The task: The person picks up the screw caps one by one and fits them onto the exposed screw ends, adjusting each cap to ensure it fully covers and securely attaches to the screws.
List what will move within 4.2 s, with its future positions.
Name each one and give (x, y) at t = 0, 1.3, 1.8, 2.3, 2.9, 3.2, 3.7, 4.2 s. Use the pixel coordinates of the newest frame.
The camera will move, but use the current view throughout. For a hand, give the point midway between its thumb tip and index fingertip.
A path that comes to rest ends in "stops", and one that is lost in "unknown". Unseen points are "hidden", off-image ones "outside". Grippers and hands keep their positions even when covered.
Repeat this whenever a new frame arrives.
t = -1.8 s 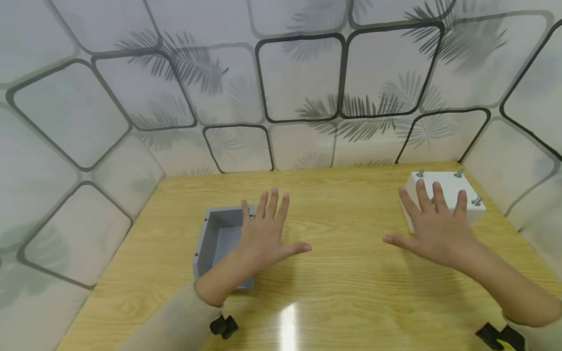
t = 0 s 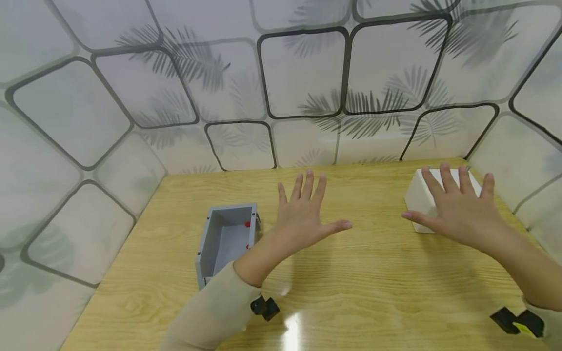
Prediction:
left hand: (337, 197) (346, 194) (350, 191) unknown
right hand: (412, 189) (430, 179) (441, 176) (454, 172) (466, 165) (475, 163) (493, 163) (503, 161)

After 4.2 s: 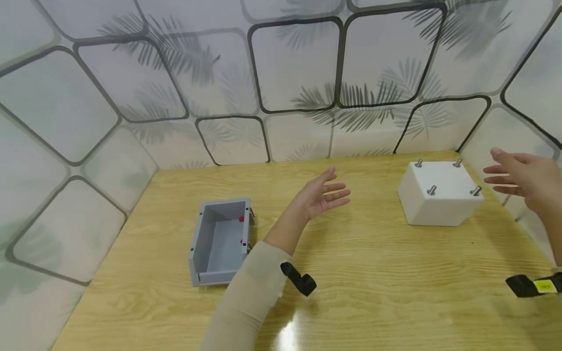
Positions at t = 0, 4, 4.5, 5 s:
left hand: (336, 171) (414, 189) (415, 189) (411, 186)

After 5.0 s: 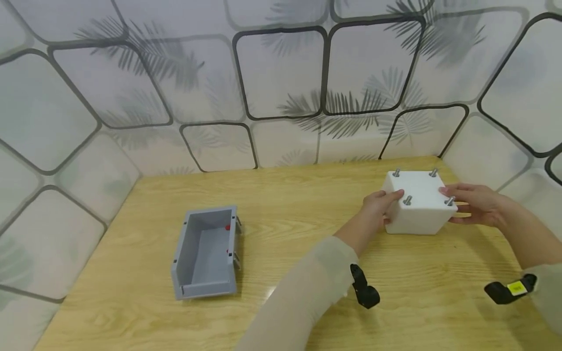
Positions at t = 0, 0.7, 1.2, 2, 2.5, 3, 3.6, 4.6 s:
white block with four screws: (417, 202) (415, 204) (414, 204) (409, 206) (405, 208) (402, 210) (398, 213) (395, 213)
left hand: (395, 191) (392, 190) (390, 190) (385, 192) (380, 194) (376, 196) (372, 198) (369, 199)
right hand: (441, 189) (436, 189) (432, 190) (427, 191) (423, 194) (420, 196) (416, 199) (411, 199)

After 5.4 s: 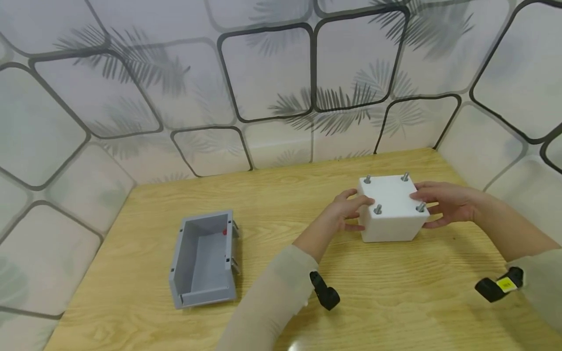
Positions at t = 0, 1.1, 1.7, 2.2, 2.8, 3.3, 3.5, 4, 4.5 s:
white block with four screws: (392, 208) (390, 209) (387, 211) (384, 212) (381, 213) (377, 214) (376, 215) (373, 216) (370, 218)
left hand: (364, 195) (363, 197) (361, 198) (358, 199) (354, 201) (351, 203) (349, 203) (346, 204) (343, 206)
right hand: (406, 191) (407, 192) (402, 194) (399, 196) (396, 196) (393, 197) (391, 197) (388, 199) (385, 201)

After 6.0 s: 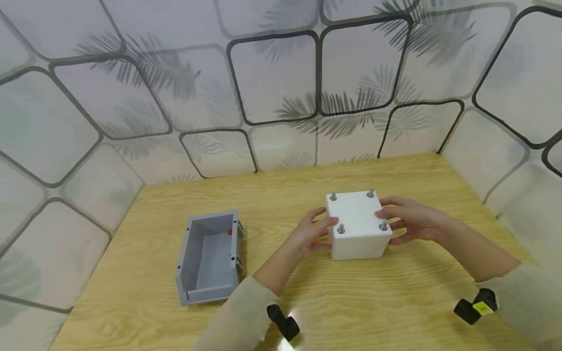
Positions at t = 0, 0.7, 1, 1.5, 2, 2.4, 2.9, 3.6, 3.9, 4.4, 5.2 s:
white block with four screws: (357, 225) (349, 229) (347, 232) (341, 237) (335, 244) (331, 249) (331, 250) (328, 253) (325, 252) stops
left hand: (331, 213) (322, 218) (320, 220) (314, 226) (308, 234) (303, 238) (303, 239) (301, 242) (298, 241) stops
right hand: (373, 208) (364, 213) (364, 215) (358, 220) (354, 227) (351, 233) (350, 233) (347, 238) (344, 237) stops

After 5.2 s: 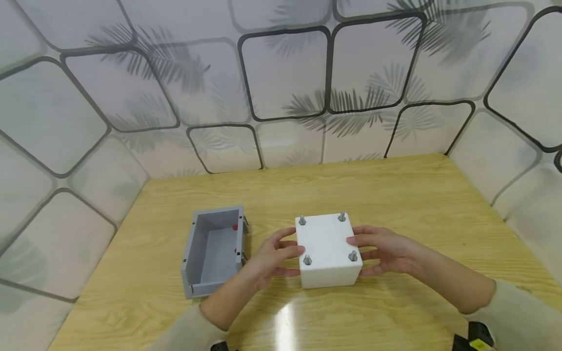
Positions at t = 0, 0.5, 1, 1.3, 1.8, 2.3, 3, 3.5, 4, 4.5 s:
left hand: (300, 238) (295, 237) (280, 234) (261, 229) (234, 217) (229, 215) (236, 222) (234, 225) stops

